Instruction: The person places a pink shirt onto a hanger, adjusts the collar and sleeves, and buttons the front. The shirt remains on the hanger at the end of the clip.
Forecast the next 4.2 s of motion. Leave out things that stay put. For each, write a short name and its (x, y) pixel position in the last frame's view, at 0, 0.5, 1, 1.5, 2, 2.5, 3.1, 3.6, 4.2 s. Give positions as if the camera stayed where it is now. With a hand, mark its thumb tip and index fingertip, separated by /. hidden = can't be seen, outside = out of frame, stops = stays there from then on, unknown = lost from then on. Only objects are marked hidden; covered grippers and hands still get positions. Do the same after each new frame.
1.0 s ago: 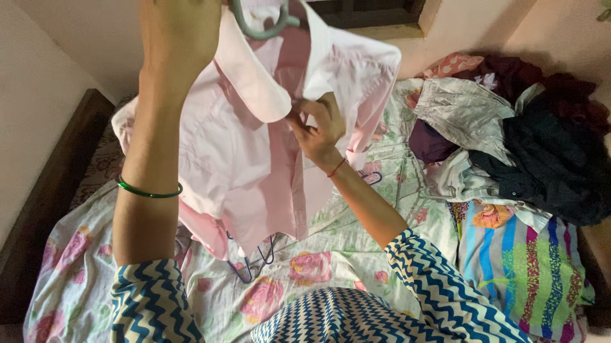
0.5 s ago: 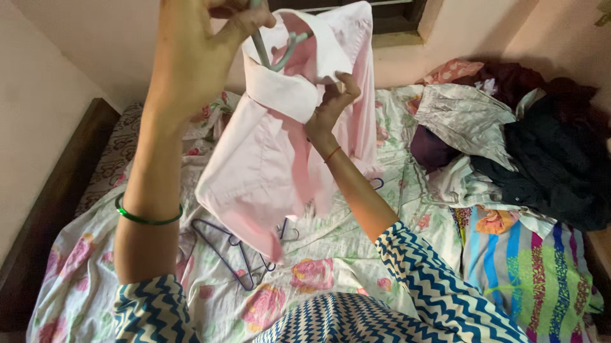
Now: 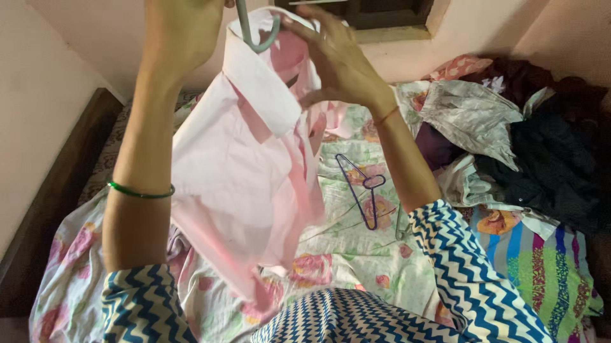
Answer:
pink shirt: (250, 162) (264, 158) (285, 133) (288, 114) (291, 121) (271, 131) (275, 129) (281, 134) (280, 138)
grey-green plastic hanger: (272, 33) (260, 54) (277, 26) (287, 23) (297, 36) (293, 39) (294, 42) (301, 46) (302, 57)
left hand: (214, 14)/outside (244, 115)/(232, 62) (269, 103)/(266, 82) (259, 72)/(269, 66) (267, 73)/(277, 68) (257, 67)/(273, 61) (266, 72)/(276, 65) (277, 83)/(285, 71) (288, 87)/(289, 71)
right hand: (301, 103)/(291, 20) (279, 91)/(270, 48) (291, 57)/(296, 28) (303, 54)/(304, 27) (308, 61)/(311, 25) (321, 92)/(310, 88) (293, 82)/(287, 71) (298, 83)/(294, 72) (316, 80)/(300, 80)

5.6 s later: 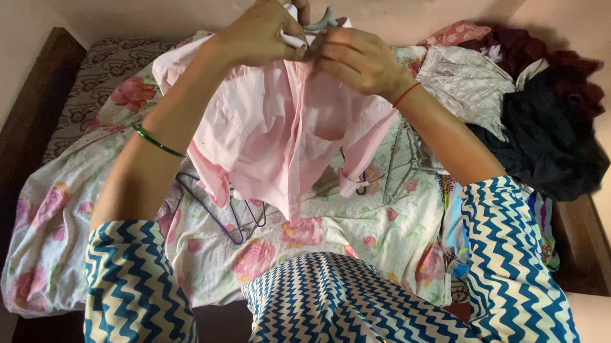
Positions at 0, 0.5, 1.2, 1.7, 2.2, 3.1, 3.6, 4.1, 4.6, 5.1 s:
pink shirt: (282, 124) (284, 130) (285, 134) (288, 139) (292, 124) (283, 129) (287, 130) (284, 133) (290, 132) (289, 137)
grey-green plastic hanger: (327, 21) (329, 40) (330, 45) (317, 55) (302, 41) (294, 46) (291, 49) (292, 59) (306, 64) (299, 74)
left hand: (302, 61)/(302, 51) (302, 71)/(303, 64) (304, 77)/(304, 70) (307, 86)/(309, 80) (313, 62)/(307, 53) (313, 68)/(302, 66) (309, 74)/(296, 71) (312, 83)/(301, 69) (304, 93)/(321, 76) (298, 98)/(304, 81)
right hand: (326, 67)/(322, 60) (332, 74)/(327, 74) (332, 80)/(324, 77) (333, 87)/(328, 82) (326, 79)/(329, 60) (326, 71)/(326, 64) (318, 78)/(321, 67) (319, 93)/(322, 83) (322, 97)/(325, 89) (314, 103)/(318, 98)

